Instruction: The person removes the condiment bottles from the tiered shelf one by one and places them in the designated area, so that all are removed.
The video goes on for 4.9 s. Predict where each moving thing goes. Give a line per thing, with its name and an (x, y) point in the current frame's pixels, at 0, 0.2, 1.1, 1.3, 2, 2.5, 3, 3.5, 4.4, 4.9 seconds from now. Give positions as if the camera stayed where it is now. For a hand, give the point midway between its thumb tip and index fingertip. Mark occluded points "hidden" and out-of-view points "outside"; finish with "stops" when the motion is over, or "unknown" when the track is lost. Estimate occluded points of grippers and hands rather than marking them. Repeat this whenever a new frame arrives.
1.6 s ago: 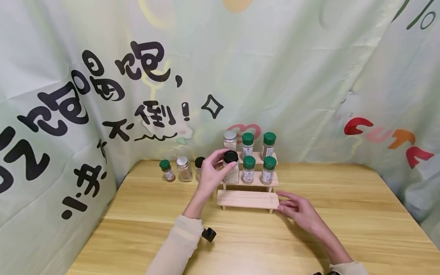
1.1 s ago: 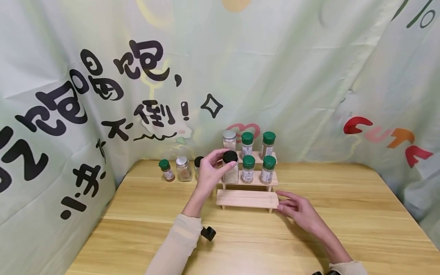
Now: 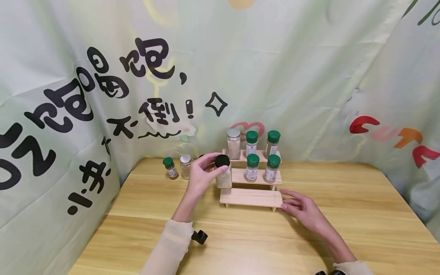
black-capped square spice jar: (223, 172) (220, 174) (205, 179) (204, 180) (204, 183) stops
left hand: (227, 161) (223, 163) (207, 168) (207, 170) (206, 175) (204, 175) (205, 173) (209, 172) (228, 175) (240, 168)

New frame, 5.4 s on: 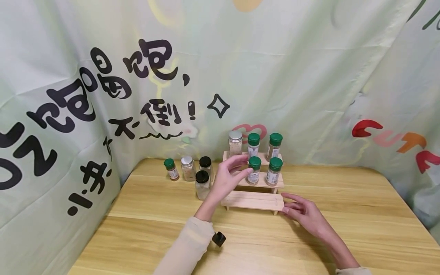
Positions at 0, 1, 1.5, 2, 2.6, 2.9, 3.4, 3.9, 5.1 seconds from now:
green-capped spice bottle: (254, 170) (253, 170) (249, 171) (243, 175) (235, 178) (230, 178) (222, 179) (209, 176) (183, 171)
left hand: (254, 164) (258, 162) (254, 163) (248, 167) (238, 171) (233, 172) (224, 173) (210, 169) (183, 164)

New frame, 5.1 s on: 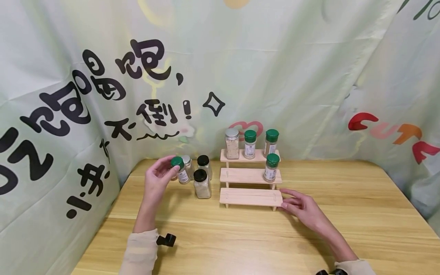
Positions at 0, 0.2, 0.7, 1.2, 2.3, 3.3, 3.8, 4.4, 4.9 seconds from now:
green-capped spice bottle: (181, 170) (181, 173) (184, 178) (185, 182) stops
left hand: (180, 164) (180, 166) (182, 172) (184, 177) (184, 177) (186, 168) (203, 172) (228, 174) (246, 169)

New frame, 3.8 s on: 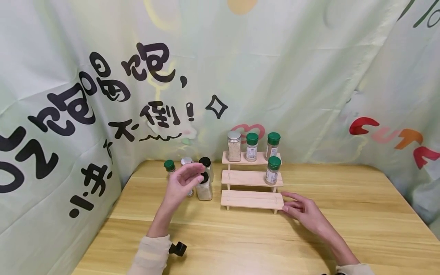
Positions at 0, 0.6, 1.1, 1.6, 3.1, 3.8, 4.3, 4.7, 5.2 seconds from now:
green-capped spice bottle: (273, 170) (273, 170) (273, 170) (273, 170) (272, 172) (265, 174) (254, 177) (246, 181) (231, 182)
left hand: (205, 173) (230, 175) (248, 171) (264, 166) (278, 164) (271, 166) (260, 169) (251, 172) (236, 173)

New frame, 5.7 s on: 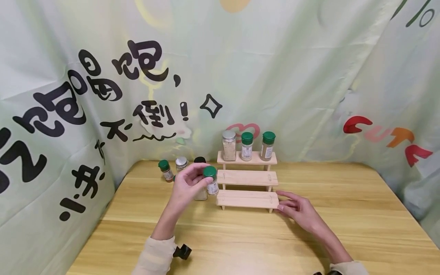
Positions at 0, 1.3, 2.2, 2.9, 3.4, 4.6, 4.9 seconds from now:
green-capped spice bottle: (212, 180) (181, 172) (161, 171) (162, 178) (163, 183) stops
left hand: (214, 174) (180, 165) (158, 163) (159, 171) (162, 176) (162, 178) (160, 175)

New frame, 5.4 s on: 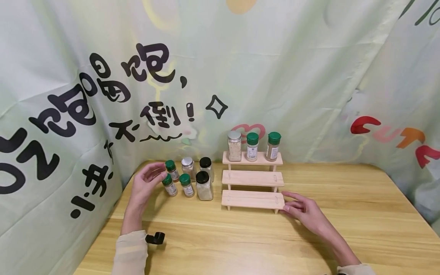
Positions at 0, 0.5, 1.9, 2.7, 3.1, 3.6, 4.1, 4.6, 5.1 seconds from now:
silver-capped glass spice jar: (234, 146) (234, 146) (234, 146) (234, 145) (234, 145) (234, 146) (234, 148) (233, 152) (229, 161)
left hand: (167, 170) (176, 168) (220, 147) (234, 136) (237, 136) (238, 136) (238, 138) (237, 142) (232, 151)

